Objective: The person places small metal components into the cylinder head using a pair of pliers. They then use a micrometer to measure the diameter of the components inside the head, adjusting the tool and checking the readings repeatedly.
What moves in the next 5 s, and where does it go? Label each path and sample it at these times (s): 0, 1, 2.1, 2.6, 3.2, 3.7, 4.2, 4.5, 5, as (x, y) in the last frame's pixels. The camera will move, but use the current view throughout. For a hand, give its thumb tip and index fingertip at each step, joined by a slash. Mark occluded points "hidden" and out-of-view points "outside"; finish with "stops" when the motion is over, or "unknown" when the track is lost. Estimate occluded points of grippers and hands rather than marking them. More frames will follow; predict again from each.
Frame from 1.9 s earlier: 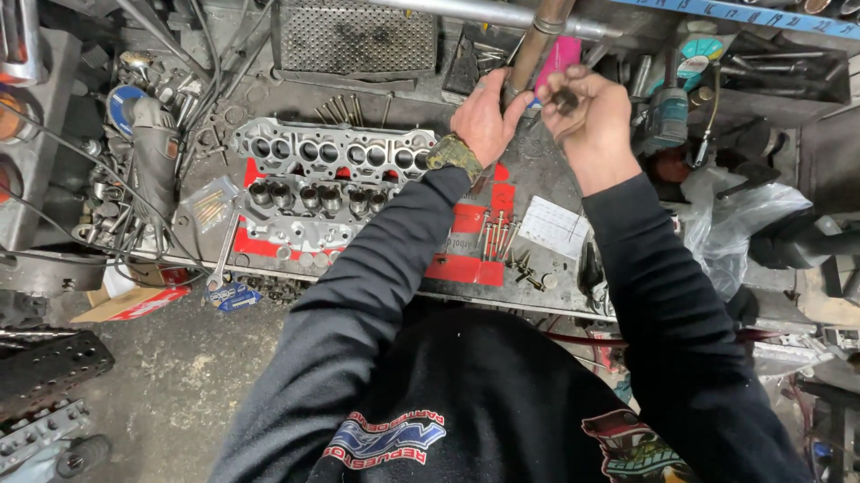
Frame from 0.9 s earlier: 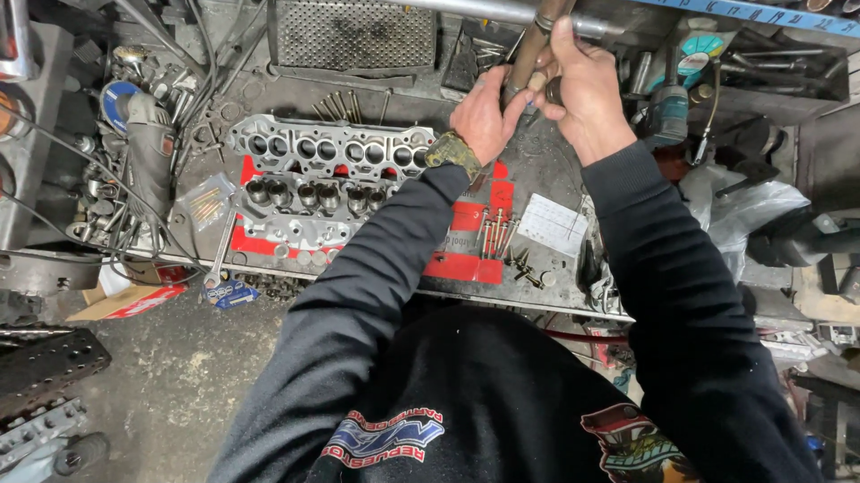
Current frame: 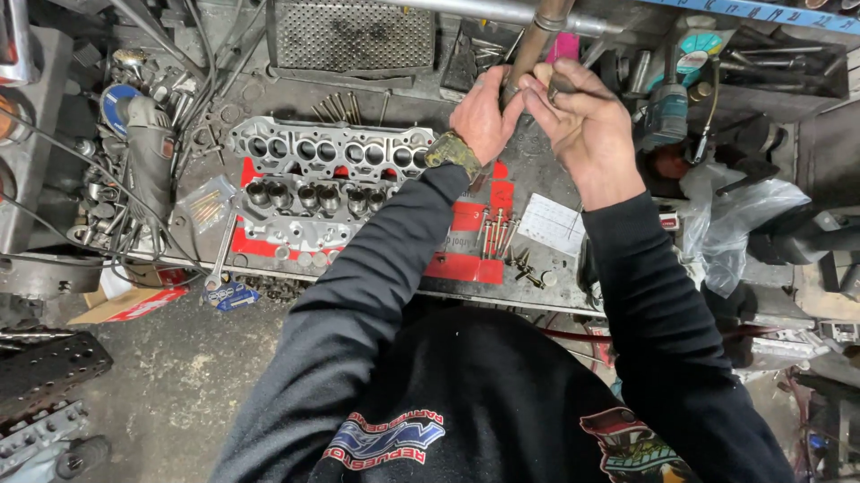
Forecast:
white stained rag: (608, 271) (608, 271) (608, 271) (608, 271) (608, 271) (608, 271) (608, 271) (723, 260) outside
dark round metal disc: (559, 86) (558, 98) (559, 96) (595, 83) hidden hidden hidden hidden hidden
left hand: (523, 96)/(506, 68) (530, 97)/(511, 72) (531, 102)/(509, 78) (528, 96)/(504, 72) (518, 126)/(526, 114) (487, 129)/(507, 123) (509, 170)/(525, 171) (537, 182)/(544, 184) (647, 242)/(621, 236)
right hand: (560, 101)/(562, 65) (582, 38)/(554, 65) (566, 27)/(553, 71) (593, 96)/(586, 63) (531, 130)/(519, 83) (550, 45)/(563, 56) (649, 208)/(665, 207) (642, 280)/(676, 274) (823, 295)/(833, 298)

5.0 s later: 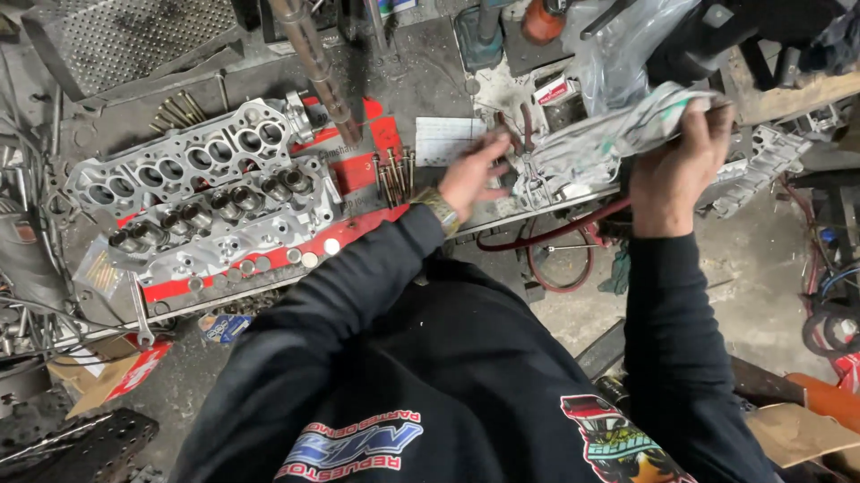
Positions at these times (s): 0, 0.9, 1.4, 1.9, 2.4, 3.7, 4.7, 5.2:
white stained rag: (625, 131) (623, 174) (593, 155) (591, 164) (603, 91) (621, 102) stops
white paper note: (449, 140) (449, 140) (449, 140) (449, 140) (449, 140) (449, 140) (488, 140) (436, 142)
silver micrometer: hidden hidden hidden hidden (557, 157) (560, 147) (593, 194) (487, 222)
left hand: (510, 133)/(499, 133) (612, 136)/(624, 151) (616, 132)/(617, 134) (605, 167)/(610, 160) (404, 259)/(405, 245) (401, 252)/(407, 242) (454, 130)/(447, 107) (407, 151)/(395, 134)
right hand: (685, 101)/(696, 100) (633, 155)/(607, 135) (617, 133)/(612, 111) (616, 132)/(602, 139) (605, 123)/(613, 113) (559, 153)/(568, 153) (592, 203)/(599, 190) (484, 221)/(487, 211)

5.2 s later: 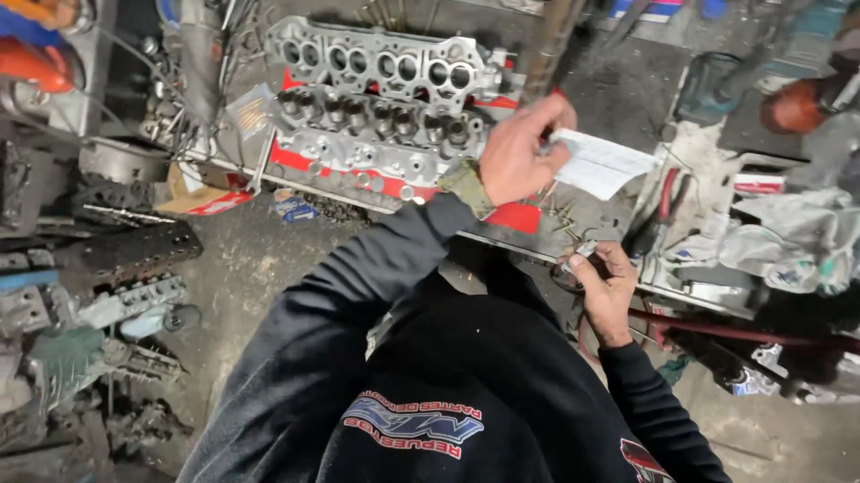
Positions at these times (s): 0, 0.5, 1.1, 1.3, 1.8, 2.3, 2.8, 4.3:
white paper note: (601, 164) (316, 37) (234, 24) (230, 30) (267, 51) stops
silver micrometer: (575, 260) (443, 246) (357, 232) (336, 227) (339, 225) (302, 174) (296, 178) (247, 141)
round metal valve shim: (262, 157) (262, 157) (262, 157) (262, 157) (262, 157) (280, 158) (304, 182) (267, 168)
left hand: (564, 151)/(569, 130) (301, 19)/(301, 5) (223, 10)/outside (218, 21)/(221, 6) (209, 24)/(224, 37) (313, 164)/(296, 155) (293, 178)/(306, 174) (254, 162)/(263, 159)
right hand: (573, 257)/(581, 250) (448, 245)/(456, 240) (368, 234)/(376, 227) (348, 230)/(354, 225) (350, 227)/(357, 229) (305, 172)/(316, 170) (306, 145)/(308, 137) (288, 97)/(275, 108)

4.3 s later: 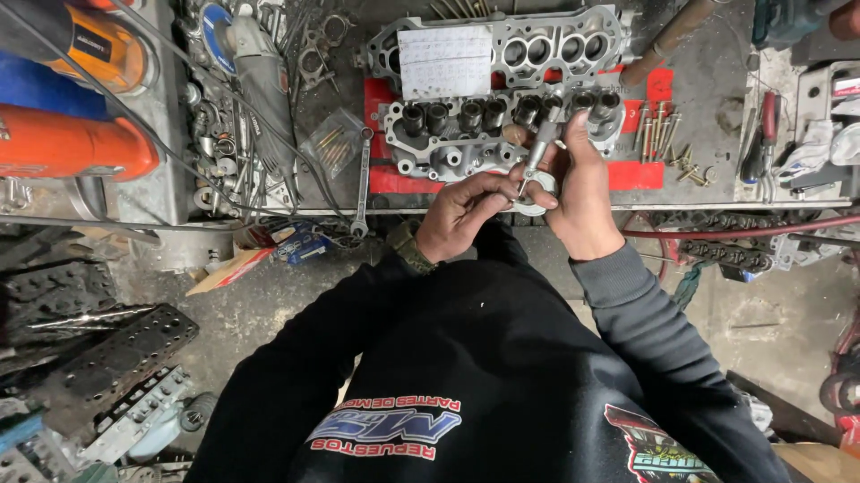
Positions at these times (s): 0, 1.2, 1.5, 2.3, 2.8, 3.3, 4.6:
silver micrometer: (533, 172) (536, 170) (539, 172) (535, 173) (526, 188) (524, 188) (514, 211)
round metal valve shim: (516, 199) (516, 200) (518, 202) (517, 199) (511, 209) (398, 124) (417, 135)
left hand: (498, 195)/(512, 189) (501, 197)/(514, 191) (504, 198)/(515, 192) (512, 203)/(511, 186) (509, 216)/(506, 207) (409, 129)/(401, 116) (469, 188)/(452, 194)
right hand: (593, 112)/(531, 129) (576, 124)/(533, 134) (586, 119)/(543, 126) (573, 126)/(537, 136) (551, 141)/(527, 151) (550, 142)/(526, 151) (534, 167)/(513, 175)

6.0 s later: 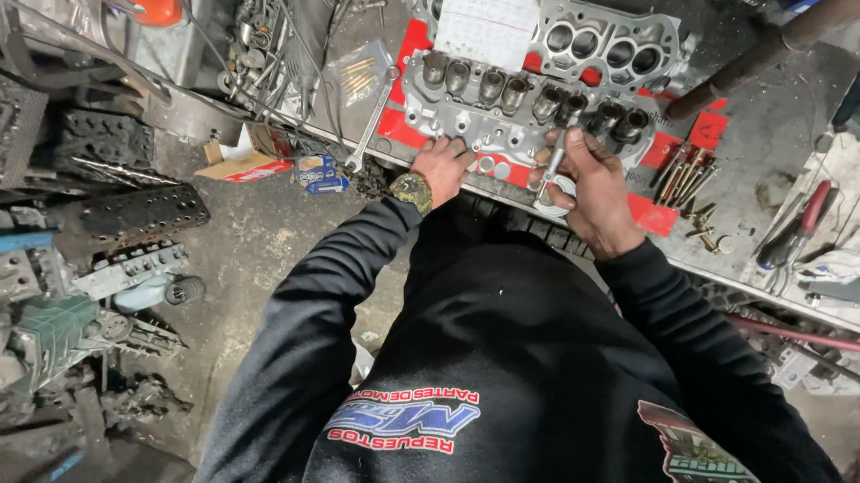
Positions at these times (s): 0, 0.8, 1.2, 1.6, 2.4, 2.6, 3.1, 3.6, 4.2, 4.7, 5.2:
silver micrometer: (550, 177) (533, 167) (536, 165) (534, 157) (534, 150) (534, 149) (529, 161) (527, 168) (523, 157) (522, 152) (515, 149)
round metal valve shim: hidden hidden (489, 155) (489, 157) (514, 169) (514, 169) (437, 167) hidden hidden hidden hidden
round metal valve shim: (501, 170) (501, 170) (501, 170) (501, 170) (501, 170) (501, 170) (501, 170) (472, 172) (493, 172) (501, 180) (491, 180)
left hand: (467, 171)/(473, 156) (489, 171)/(493, 165) (508, 161)/(498, 161) (500, 161)/(501, 157) (493, 172)/(502, 159) (494, 173)/(503, 160) (435, 136)/(438, 163) (470, 186)/(468, 168) (480, 175)/(482, 161) (482, 180)/(491, 168) (476, 176)/(484, 163)
right hand: (576, 126)/(551, 135) (560, 126)/(535, 134) (563, 125)/(538, 134) (568, 114)/(540, 119) (573, 98)/(538, 103) (575, 99)/(537, 102) (563, 117)/(534, 117) (556, 123)/(530, 129) (556, 109)/(526, 114) (557, 102)/(521, 106) (546, 98)/(518, 102)

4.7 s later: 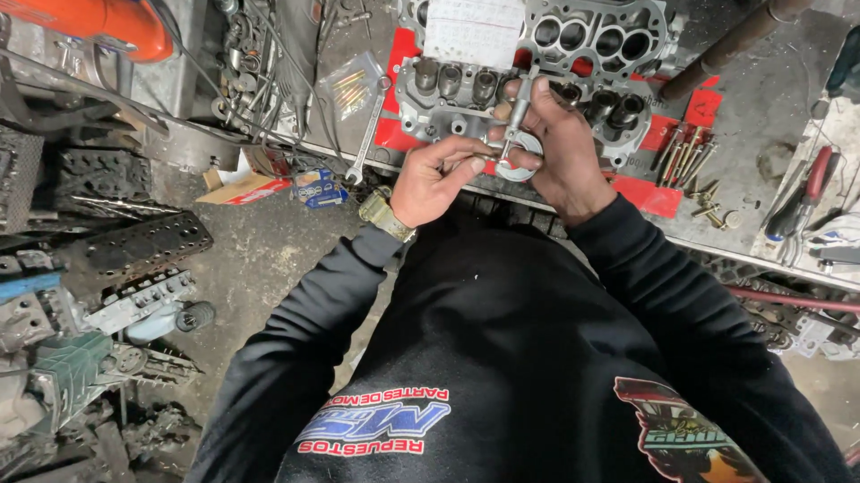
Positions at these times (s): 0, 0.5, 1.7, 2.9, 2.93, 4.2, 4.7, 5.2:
silver micrometer: (515, 134) (507, 132) (508, 133) (513, 140) (513, 140) (513, 146) (524, 141) (486, 148)
round metal valve shim: (492, 158) (481, 159) (480, 156) (497, 166) (498, 167) (506, 146) (464, 124) (451, 118)
left hand: (477, 167)/(485, 153) (471, 164)/(478, 150) (477, 167)/(480, 153) (486, 170)/(497, 161) (487, 170)/(497, 162) (492, 172)/(503, 161) (474, 155)/(479, 145) (473, 148)/(484, 138)
right hand: (546, 79)/(510, 87) (534, 76)/(506, 84) (539, 77)/(515, 93) (544, 86)/(528, 102) (544, 85)/(525, 101) (541, 90)/(519, 107) (557, 90)/(529, 104) (471, 162)/(475, 130)

